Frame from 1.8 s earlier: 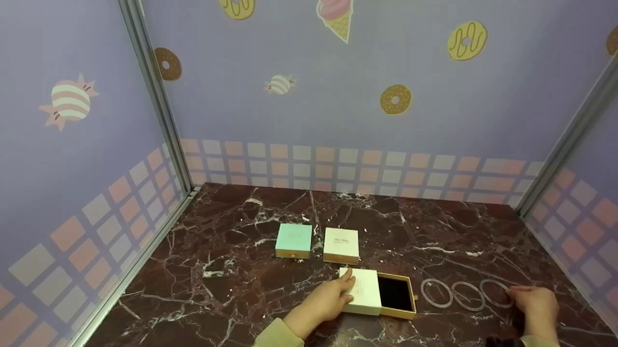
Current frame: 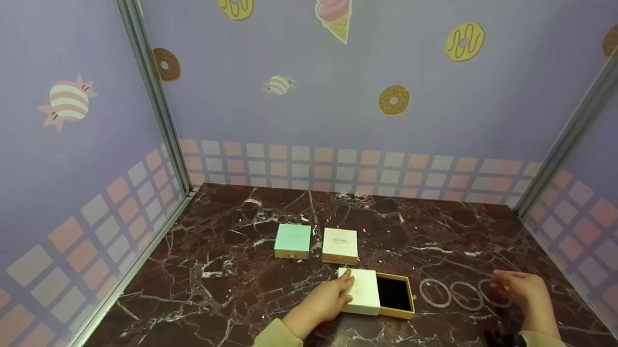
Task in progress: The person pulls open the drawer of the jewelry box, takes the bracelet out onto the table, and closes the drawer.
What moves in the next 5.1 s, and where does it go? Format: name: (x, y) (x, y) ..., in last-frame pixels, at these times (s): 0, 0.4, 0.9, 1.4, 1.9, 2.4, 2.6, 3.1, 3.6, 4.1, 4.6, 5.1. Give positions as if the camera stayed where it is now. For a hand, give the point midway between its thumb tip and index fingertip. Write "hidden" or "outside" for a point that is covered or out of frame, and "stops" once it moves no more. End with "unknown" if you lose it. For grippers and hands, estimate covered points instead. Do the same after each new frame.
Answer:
right hand: (483, 269) (469, 265) (450, 266) (436, 269) (426, 272) (418, 276) (415, 277) (407, 281) (405, 286) stops

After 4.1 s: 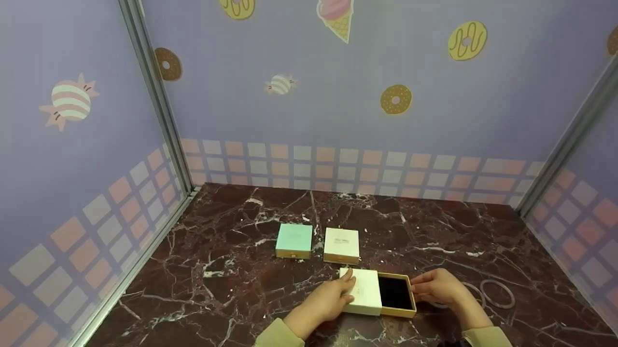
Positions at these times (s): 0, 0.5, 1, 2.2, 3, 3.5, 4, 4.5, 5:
right hand: (405, 285) (406, 285) (404, 285) (401, 285) (397, 284) (394, 284) (392, 284) stops

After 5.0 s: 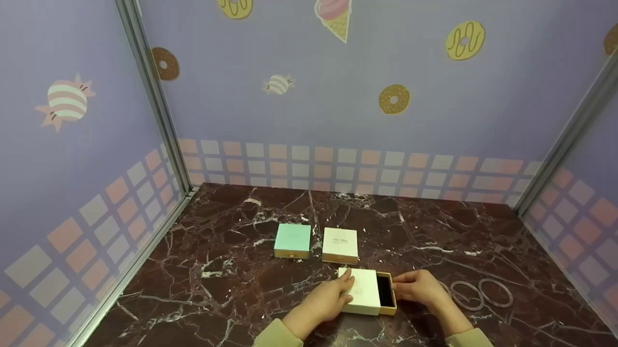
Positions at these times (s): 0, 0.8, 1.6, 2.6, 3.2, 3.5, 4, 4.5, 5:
right hand: (387, 282) (383, 282) (380, 281) (375, 280) (373, 281) (373, 281) (373, 281) (373, 281) (374, 271)

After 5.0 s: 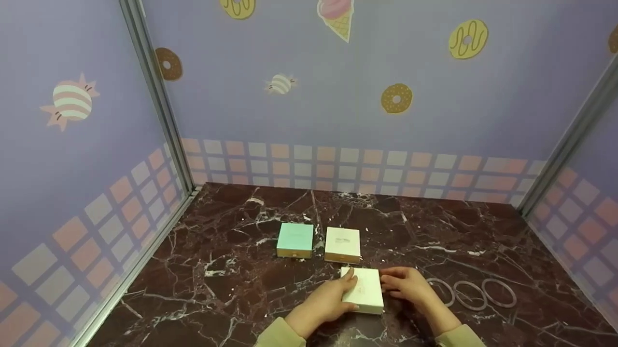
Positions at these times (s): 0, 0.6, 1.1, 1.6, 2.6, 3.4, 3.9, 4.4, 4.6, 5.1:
cream jewelry box with sliding drawer: (362, 290) (363, 291) (365, 293) (365, 293) (369, 293) (389, 272) (391, 259) (390, 252) stops
left hand: (355, 287) (354, 287) (345, 280) (338, 274) (350, 278) (370, 258) (372, 246) (372, 240) stops
right hand: (376, 270) (366, 269) (377, 283) (376, 292) (380, 284) (400, 264) (402, 251) (402, 246) stops

